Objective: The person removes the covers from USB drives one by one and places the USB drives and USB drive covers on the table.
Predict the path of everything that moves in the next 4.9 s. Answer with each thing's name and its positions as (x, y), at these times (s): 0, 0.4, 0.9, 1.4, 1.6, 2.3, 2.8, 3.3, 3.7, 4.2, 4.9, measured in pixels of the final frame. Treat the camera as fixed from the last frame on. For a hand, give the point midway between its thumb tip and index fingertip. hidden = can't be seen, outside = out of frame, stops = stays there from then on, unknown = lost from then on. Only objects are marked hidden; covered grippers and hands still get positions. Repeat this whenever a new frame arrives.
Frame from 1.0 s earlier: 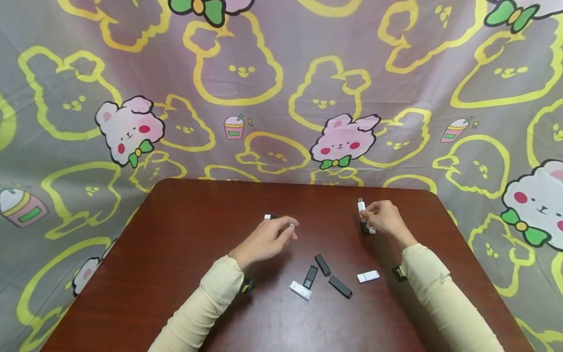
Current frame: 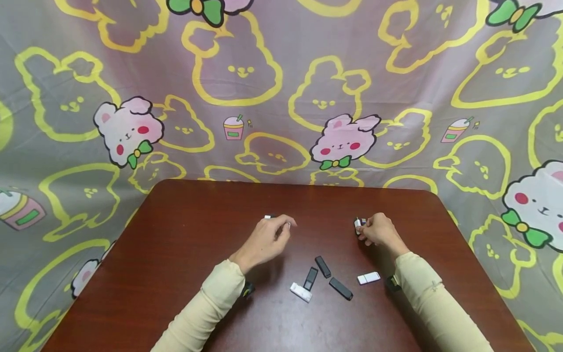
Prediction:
white USB cover: (289, 224) hidden hidden hidden (277, 208) (284, 211) (283, 218) (280, 218) stops
left hand: (292, 228) (292, 230) (291, 229) (277, 210) (277, 208) (283, 212) (283, 220) (279, 221) (280, 215) (263, 218) (260, 238)
right hand: (361, 234) (363, 236) (364, 233) (367, 227) (367, 222) (353, 225) (349, 233) (348, 234) (349, 230) (332, 235) (320, 263)

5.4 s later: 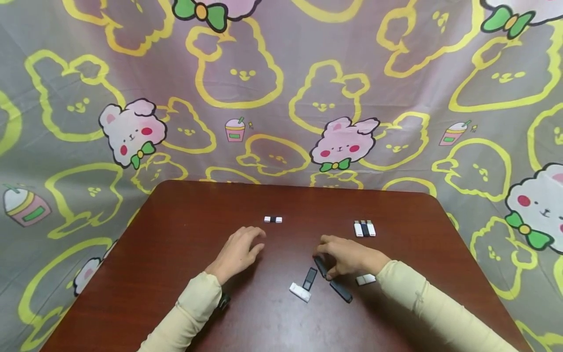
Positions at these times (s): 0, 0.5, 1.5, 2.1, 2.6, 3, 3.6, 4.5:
black USB drive: (322, 267) (318, 253) (321, 220) (313, 229) (312, 234) (312, 231) (315, 227) (319, 231)
black USB cover: (317, 258) (317, 244) (318, 211) (310, 219) (307, 221) (304, 222) (307, 224) hidden
left hand: (264, 242) (269, 242) (290, 228) (309, 222) (312, 225) (309, 226) (312, 227) (314, 232)
right hand: (320, 269) (317, 251) (320, 223) (310, 230) (308, 232) (305, 230) (311, 235) (310, 238)

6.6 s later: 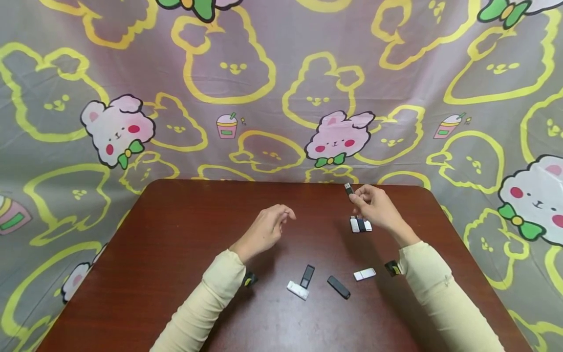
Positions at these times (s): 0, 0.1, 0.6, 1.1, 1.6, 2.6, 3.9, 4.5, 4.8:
black USB drive: (350, 192) (350, 194) (348, 203) (346, 213) (345, 224) stops
right hand: (352, 200) (352, 202) (351, 212) (349, 222) (348, 233) (351, 232) (344, 219) (342, 224) (343, 225)

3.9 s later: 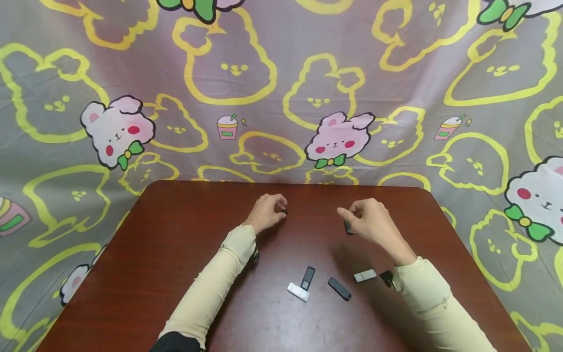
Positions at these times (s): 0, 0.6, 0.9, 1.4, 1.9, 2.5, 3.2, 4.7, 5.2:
white USB drive: (367, 275) (367, 275) (367, 275) (367, 275) (367, 275) (367, 275) (367, 277) (350, 240) (336, 227)
white USB cover: (358, 278) (358, 278) (358, 278) (358, 278) (358, 278) (358, 278) (358, 275) (343, 235) (328, 222)
left hand: (286, 210) (282, 216) (281, 217) (281, 218) (270, 212) (268, 232) (269, 236) (278, 232) (286, 229)
right hand: (345, 220) (343, 226) (344, 226) (350, 224) (356, 227) (358, 256) (359, 276) (348, 241) (334, 229)

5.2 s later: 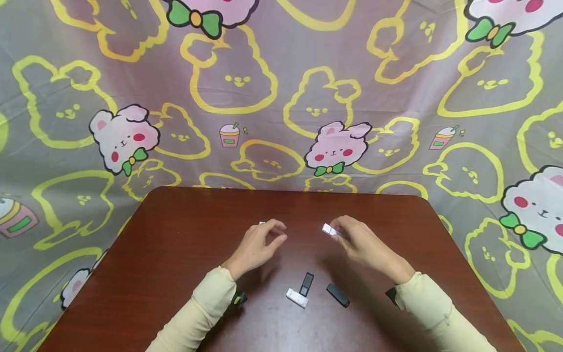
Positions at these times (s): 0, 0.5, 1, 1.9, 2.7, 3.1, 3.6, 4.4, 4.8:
white USB drive: (334, 233) (323, 229) (315, 228) (311, 228) (312, 233) (313, 234) (313, 233) (317, 227) (316, 218)
white USB cover: (326, 228) (316, 224) (307, 225) (302, 225) (301, 229) hidden hidden (306, 224) (291, 215)
left hand: (286, 234) (293, 230) (301, 221) (305, 228) (308, 235) (307, 237) (306, 236) (303, 223) (298, 216)
right hand: (333, 235) (321, 231) (312, 230) (305, 230) (306, 236) (303, 240) (303, 239) (305, 227) (313, 224)

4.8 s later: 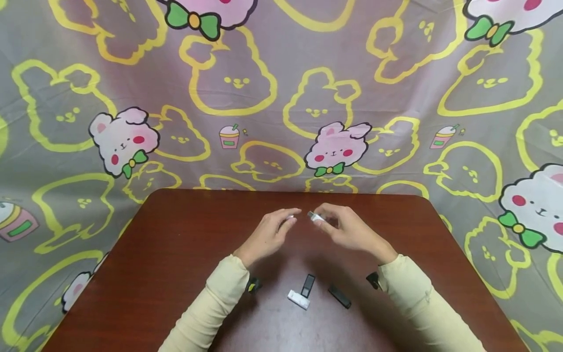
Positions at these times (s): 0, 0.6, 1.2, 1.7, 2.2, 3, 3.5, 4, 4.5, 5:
white USB drive: (317, 219) (325, 208) (336, 207) (339, 219) (339, 230) (341, 233) stops
left hand: (299, 217) (296, 225) (296, 226) (296, 227) (297, 227) (297, 229) (294, 224) (293, 214) (294, 215) (292, 221)
right hand: (314, 225) (322, 209) (337, 209) (340, 221) (343, 230) (345, 232) (346, 224) (353, 216) (346, 216) (336, 224)

